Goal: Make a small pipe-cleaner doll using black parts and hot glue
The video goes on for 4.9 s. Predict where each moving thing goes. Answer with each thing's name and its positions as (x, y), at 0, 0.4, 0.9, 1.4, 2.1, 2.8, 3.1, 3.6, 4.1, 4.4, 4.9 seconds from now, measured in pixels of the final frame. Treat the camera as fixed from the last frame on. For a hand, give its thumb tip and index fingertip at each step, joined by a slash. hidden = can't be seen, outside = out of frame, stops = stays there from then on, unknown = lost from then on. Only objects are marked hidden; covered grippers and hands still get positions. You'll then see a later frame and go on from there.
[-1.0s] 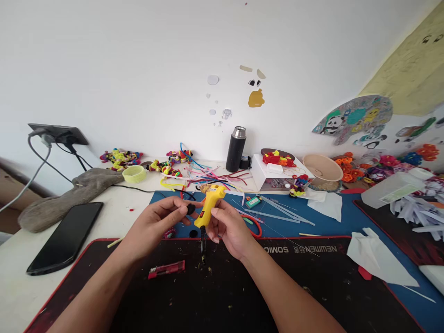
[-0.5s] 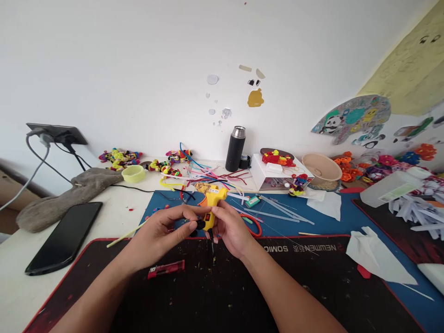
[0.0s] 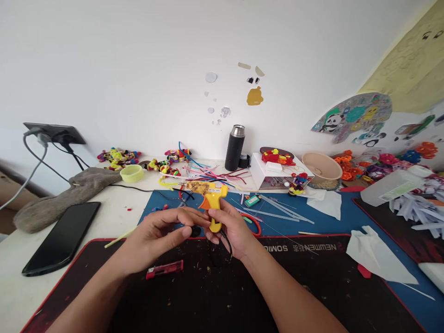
yellow hot glue gun: (214, 198) (221, 198) (220, 200) (215, 205) (214, 205) (217, 203) (215, 204) stops
small black round piece: (188, 213) (179, 205) (195, 213) (198, 219) (199, 218) (193, 210) (179, 196) stops
left hand: (194, 227)/(199, 233) (179, 201)/(179, 211) (196, 210)/(191, 221) (198, 215)/(196, 225) (201, 216)/(197, 227) (196, 207)/(190, 218) (181, 194)/(176, 204) stops
right hand: (209, 208)/(210, 210) (216, 203)/(205, 203) (206, 206)/(205, 211) (199, 213)/(202, 218) (200, 211)/(202, 218) (202, 209)/(201, 213) (203, 209)/(200, 219) (202, 211)/(206, 227) (201, 211)/(212, 234) (202, 212)/(213, 237) (201, 211)/(214, 238)

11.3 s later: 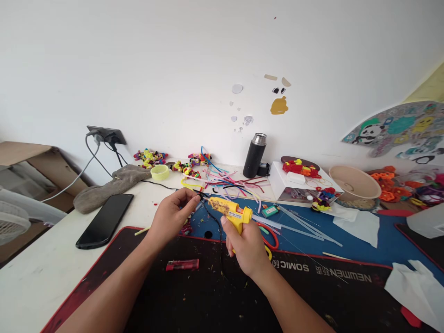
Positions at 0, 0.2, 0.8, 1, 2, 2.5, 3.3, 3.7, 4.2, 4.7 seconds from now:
yellow hot glue gun: (234, 213) (234, 213) (232, 214) (228, 215) (253, 236) (257, 232) (246, 223) (239, 223) (242, 211) (242, 211)
small black round piece: (201, 196) (202, 197) (201, 197) (197, 194) (197, 193) (201, 197) (203, 200) (206, 203) stops
left hand: (201, 195)/(197, 205) (202, 197)/(197, 205) (201, 196)/(196, 204) (197, 192)/(193, 201) (196, 192)/(194, 200) (200, 196)/(198, 204) (205, 199)/(202, 207) (208, 204)/(205, 206) (208, 206)/(207, 205) (210, 207)/(206, 204)
right hand: (221, 217)/(230, 243) (221, 216)/(229, 242) (219, 218)/(226, 238) (217, 220)/(225, 239) (250, 252)/(250, 261) (256, 242)/(253, 227) (249, 230)/(246, 217) (249, 223)/(245, 225) (205, 211)/(207, 216) (207, 207)/(210, 211)

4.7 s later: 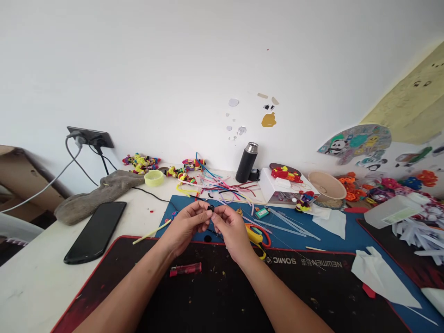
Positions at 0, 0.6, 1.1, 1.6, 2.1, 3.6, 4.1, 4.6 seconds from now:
small black round piece: (210, 209) (214, 212) (217, 214) (225, 209) (223, 213) (214, 221) stops
multicolored pipe-cleaner doll: (186, 233) (186, 233) (186, 233) (186, 233) (183, 226) (197, 206) (202, 209) (204, 210)
left hand: (215, 212)/(209, 209) (218, 213)/(211, 213) (220, 221)/(213, 215) (180, 205)/(180, 204) (184, 218)/(180, 211) (189, 197)/(184, 189) (193, 200)/(188, 192) (194, 202)/(190, 193)
right hand: (210, 212)/(212, 215) (215, 214)/(216, 217) (219, 214)/(221, 217) (228, 211)/(229, 214) (225, 213)/(227, 217) (216, 220)/(219, 226) stops

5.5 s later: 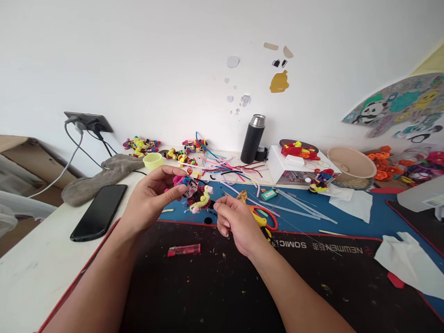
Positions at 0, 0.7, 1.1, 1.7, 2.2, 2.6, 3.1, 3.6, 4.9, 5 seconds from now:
left hand: (188, 187)/(185, 174) (184, 180)/(180, 170) (183, 179)/(179, 172) (184, 180)/(180, 171) (184, 181)/(180, 172) (184, 180)/(181, 171) stops
right hand: (213, 204)/(218, 208) (209, 201)/(213, 202) (209, 204)/(213, 199) (210, 205)/(212, 200) (210, 206)/(212, 200) (210, 207)/(211, 201) (212, 205)/(212, 202) (214, 205)/(214, 202) (212, 207)/(212, 202) (212, 205)/(212, 198)

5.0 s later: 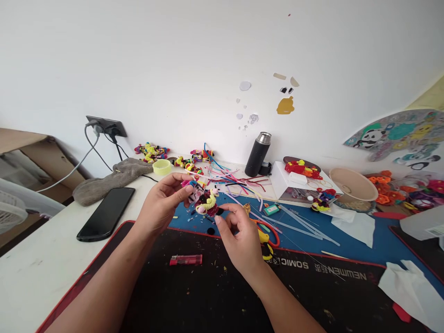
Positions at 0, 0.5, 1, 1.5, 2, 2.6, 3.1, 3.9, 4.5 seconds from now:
right hand: (218, 216)/(218, 209) (224, 208)/(220, 208) (227, 204)/(222, 210) (223, 208)/(223, 211) (223, 207)/(226, 215) (225, 205)/(221, 213) (228, 203)/(221, 212) (222, 207)/(220, 216) (220, 209)/(218, 215)

